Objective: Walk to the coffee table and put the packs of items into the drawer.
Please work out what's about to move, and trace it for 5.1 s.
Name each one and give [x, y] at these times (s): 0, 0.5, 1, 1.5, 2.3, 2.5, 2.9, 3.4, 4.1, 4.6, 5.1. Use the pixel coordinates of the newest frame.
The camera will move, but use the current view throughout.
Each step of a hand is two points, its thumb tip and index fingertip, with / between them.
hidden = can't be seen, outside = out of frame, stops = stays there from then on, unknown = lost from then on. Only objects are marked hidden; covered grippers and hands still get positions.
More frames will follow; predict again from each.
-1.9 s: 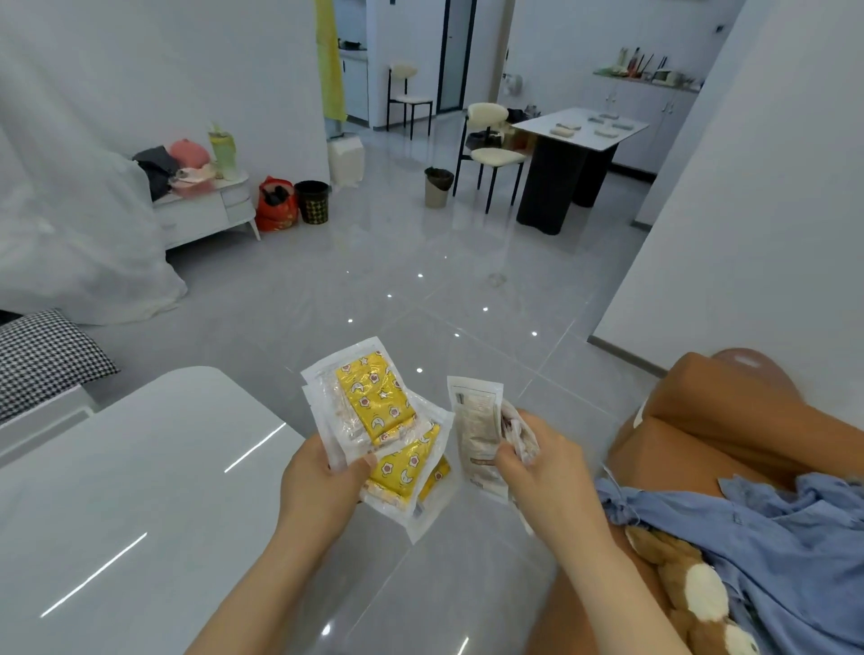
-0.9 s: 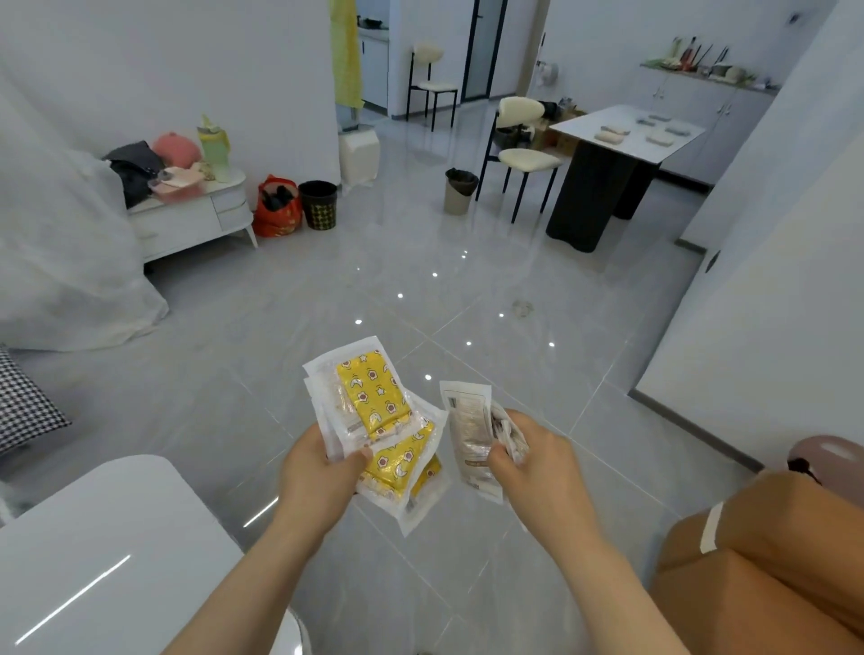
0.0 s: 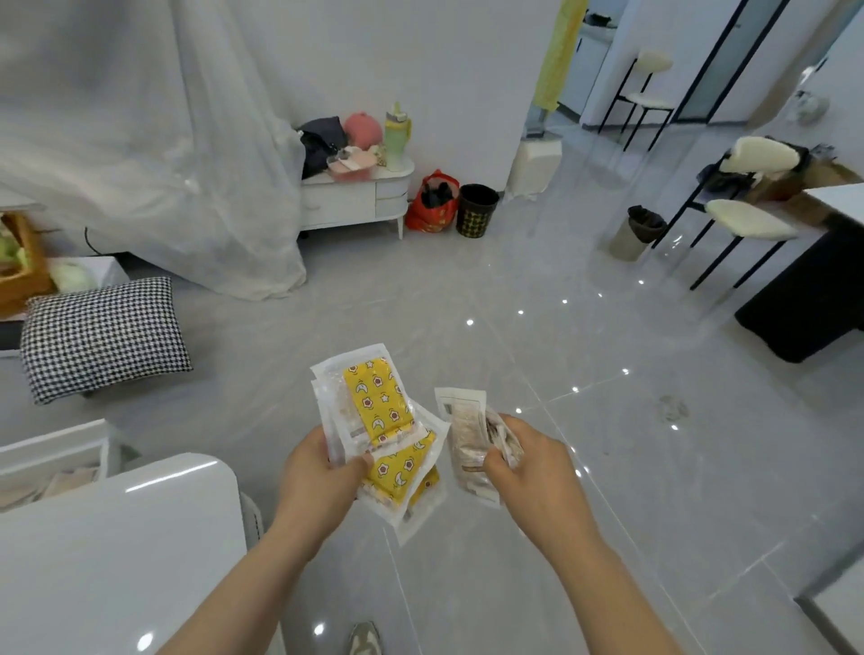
bunch of yellow and white snack packs: [382, 432] [327, 349] [307, 310] [229, 298] [90, 262] [66, 254] [19, 303] outside outside [9, 320] [21, 342]
small bunch of white-backed snack packs: [474, 440] [408, 339] [371, 287] [282, 265] [144, 235] [115, 229] [35, 254] outside outside outside outside
left hand: [371, 446]/[369, 429] [318, 362]/[313, 343] [303, 323]/[297, 312] [227, 304]/[217, 302] [93, 263]/[83, 268] [69, 253]/[59, 259] [24, 307]/[6, 310] outside outside [12, 318]/[14, 324] [30, 335]/[30, 345]
right hand: [495, 456]/[473, 424] [424, 343]/[406, 329] [387, 285]/[368, 280] [293, 258]/[277, 258] [152, 223]/[145, 232] [121, 218]/[114, 226] [37, 242]/[32, 252] outside outside outside outside

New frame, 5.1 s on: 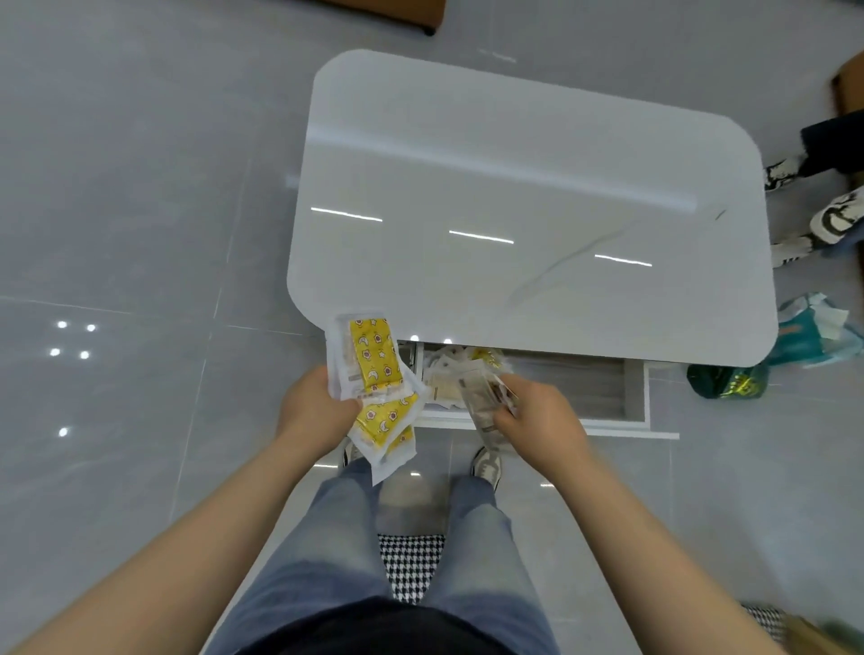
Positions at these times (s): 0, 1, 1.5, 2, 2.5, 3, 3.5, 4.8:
bunch of yellow and white snack packs: [377, 389] [494, 404] [495, 398] [519, 390] [530, 385] [528, 382] [534, 380] [535, 372]
small bunch of white-backed snack packs: [485, 396] [567, 394] [553, 390] [558, 383] [569, 383] [569, 387] [565, 390] [577, 384]
left hand: [366, 397]/[368, 379] [486, 412]/[489, 403] [488, 404]/[487, 394] [511, 395]/[507, 383] [521, 388]/[518, 378] [522, 384]/[513, 377] [527, 388]/[517, 385] [546, 420]/[533, 398]
right hand: [507, 407]/[500, 402] [579, 397]/[570, 393] [560, 391]/[555, 387] [566, 382]/[565, 383] [578, 386]/[575, 381] [579, 392]/[574, 384] [574, 390]/[573, 383] [614, 412]/[606, 393]

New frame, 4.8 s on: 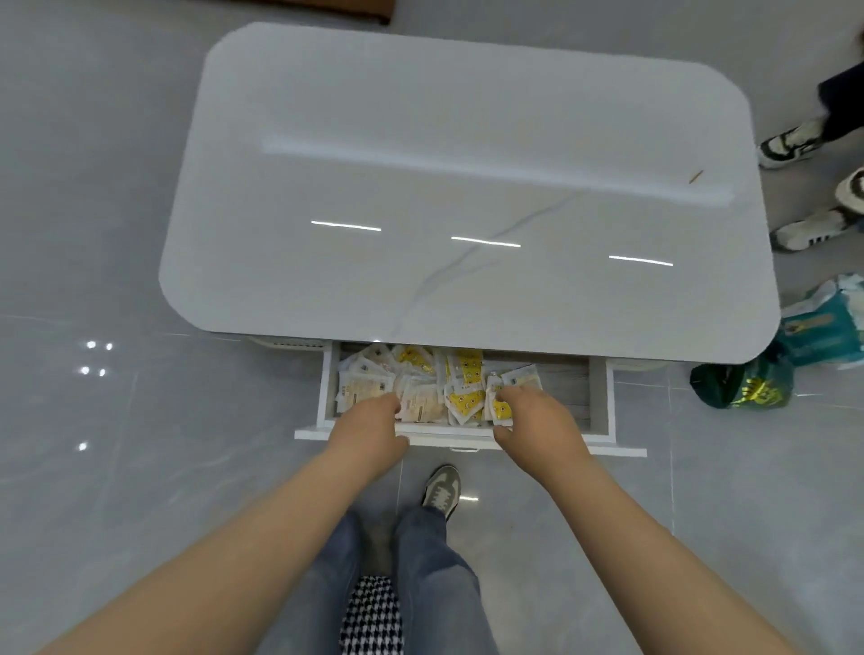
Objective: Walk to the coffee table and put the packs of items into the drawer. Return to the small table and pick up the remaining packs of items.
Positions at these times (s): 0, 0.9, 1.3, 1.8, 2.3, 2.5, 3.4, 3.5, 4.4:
left hand: [405, 429]/[399, 400] outside outside outside outside outside outside outside outside
right hand: [498, 417]/[496, 393] outside/[18, 404] outside outside outside outside outside outside outside

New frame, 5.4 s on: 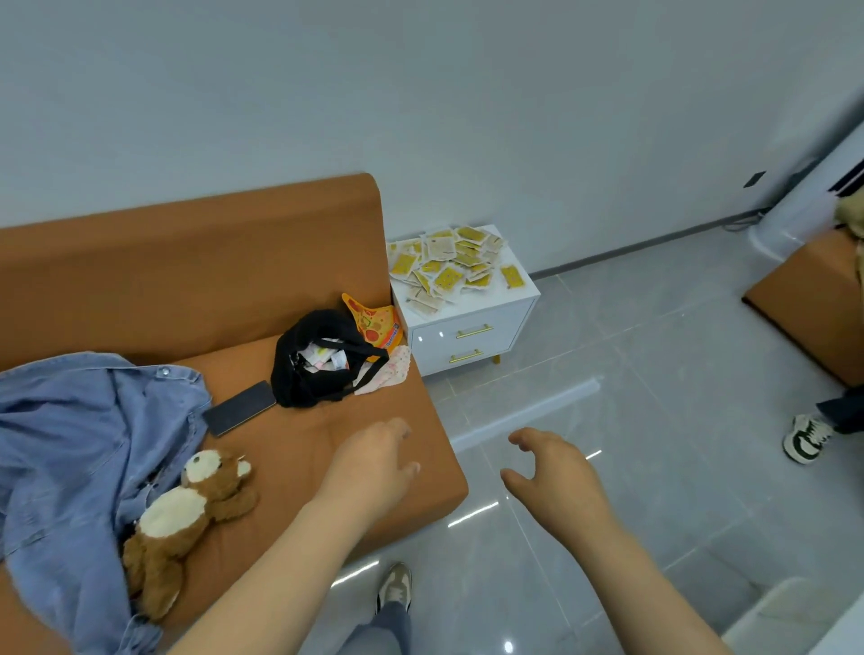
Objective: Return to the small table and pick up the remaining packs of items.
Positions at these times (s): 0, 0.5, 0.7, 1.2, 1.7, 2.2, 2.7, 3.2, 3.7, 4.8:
left hand: [418, 452]/[412, 417] [450, 348]/[441, 327] [486, 317]/[475, 301] [528, 275]/[513, 267] [491, 225]/[476, 218] [471, 203]/[458, 199] [468, 215]/[454, 216] [462, 240]/[447, 242] [456, 266]/[442, 266] [457, 288]/[426, 267]
right hand: [505, 462]/[510, 423] [524, 349]/[525, 324] [553, 310]/[550, 290] [581, 257]/[569, 242] [537, 215]/[528, 205] [512, 197]/[502, 190] [508, 197]/[496, 196] [494, 226]/[481, 223] [483, 258]/[468, 247] [477, 273]/[460, 256]

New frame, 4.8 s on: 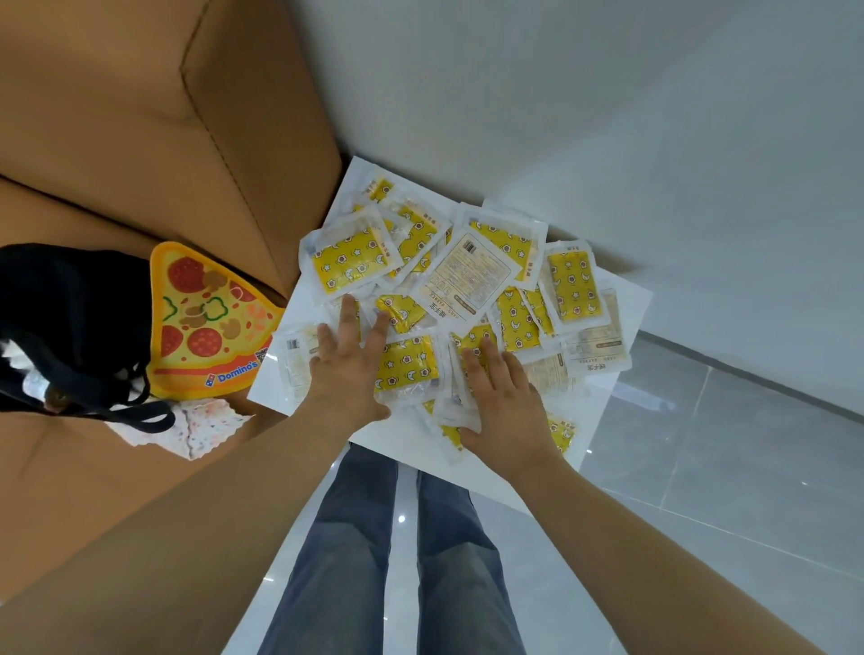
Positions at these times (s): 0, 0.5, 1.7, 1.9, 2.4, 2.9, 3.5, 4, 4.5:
long bunch of white-backed snack packs: [351, 257] [351, 257] [391, 252] [396, 254] [376, 283] [405, 342] [399, 357] [315, 408] hidden
fanned bunch of white-backed snack packs: [474, 351] [474, 351] [471, 364] [470, 369] [489, 375] [460, 404] [479, 405] [513, 385] hidden
left hand: [393, 408]/[383, 309] [393, 387]/[378, 309] [393, 273]/[401, 225] [380, 267]/[402, 233] [341, 299]/[378, 261] [384, 341]/[396, 313] [374, 352]/[386, 333] [279, 398]/[312, 377] unknown
right hand: [454, 423]/[470, 345] [465, 410]/[463, 361] [459, 411]/[465, 356] [470, 402]/[466, 360] [506, 374]/[499, 344] [473, 395]/[483, 373] [494, 401]/[504, 376] [540, 392]/[558, 346] unknown

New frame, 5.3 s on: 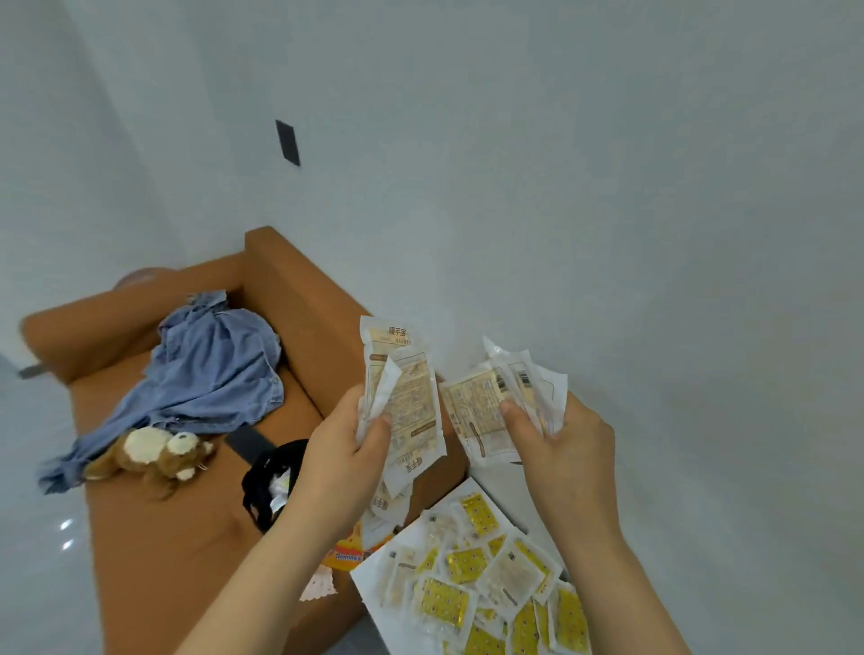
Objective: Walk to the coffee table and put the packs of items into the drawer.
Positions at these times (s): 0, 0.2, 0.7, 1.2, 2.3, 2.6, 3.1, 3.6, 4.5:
long bunch of white-backed snack packs: [401, 412] [270, 424] outside outside hidden hidden outside hidden hidden
fanned bunch of white-backed snack packs: [499, 402] [384, 395] outside outside outside outside outside outside hidden
left hand: [389, 403]/[405, 381] [262, 414]/[269, 381] outside outside unknown
right hand: [510, 403]/[506, 388] [390, 391]/[392, 373] outside outside outside outside outside outside unknown

